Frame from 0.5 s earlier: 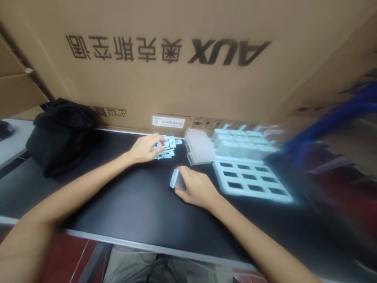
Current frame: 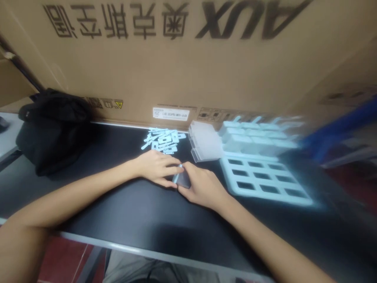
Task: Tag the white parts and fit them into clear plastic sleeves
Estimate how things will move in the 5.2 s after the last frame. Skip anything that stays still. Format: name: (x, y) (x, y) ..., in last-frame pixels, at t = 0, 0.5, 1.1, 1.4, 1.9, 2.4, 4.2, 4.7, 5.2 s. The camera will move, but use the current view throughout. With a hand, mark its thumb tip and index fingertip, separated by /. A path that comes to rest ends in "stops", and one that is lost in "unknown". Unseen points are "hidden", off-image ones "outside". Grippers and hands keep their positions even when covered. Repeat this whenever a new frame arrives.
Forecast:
clear plastic sleeve: (184, 179) (178, 182) (182, 183) (182, 182) (185, 182) (218, 151) (208, 144) stops
pale blue plastic stick with cap: (176, 177) (170, 179) (151, 138) hidden hidden hidden hidden hidden hidden
clear plastic sleeve with pale blue cap: hidden hidden hidden hidden hidden hidden (275, 146) (281, 146) (261, 152)
left hand: (176, 188)/(181, 172) (169, 191)/(177, 176) (160, 140)/(157, 132) (161, 145)/(165, 136) (178, 195)/(187, 176) (195, 168)/(195, 150) (189, 161)/(187, 160) (188, 161)/(186, 160) (202, 120)/(194, 128)
right hand: (180, 184)/(182, 174) (173, 187)/(177, 177) (180, 189)/(184, 179) (181, 189)/(183, 179) (180, 186)/(184, 170) (214, 160)/(217, 140) (259, 151)/(268, 147) (263, 143)/(278, 143) (227, 162)/(227, 146)

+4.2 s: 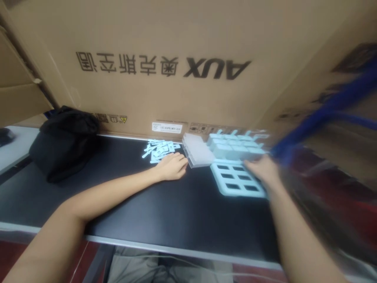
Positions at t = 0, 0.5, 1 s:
clear plastic sleeve with pale blue cap: (254, 155) (258, 154) (239, 156)
left hand: (186, 167)/(184, 167) (185, 167)/(183, 167) (194, 132)/(189, 138)
right hand: (242, 159)/(249, 156) (243, 152)/(256, 152) (215, 164)/(215, 153)

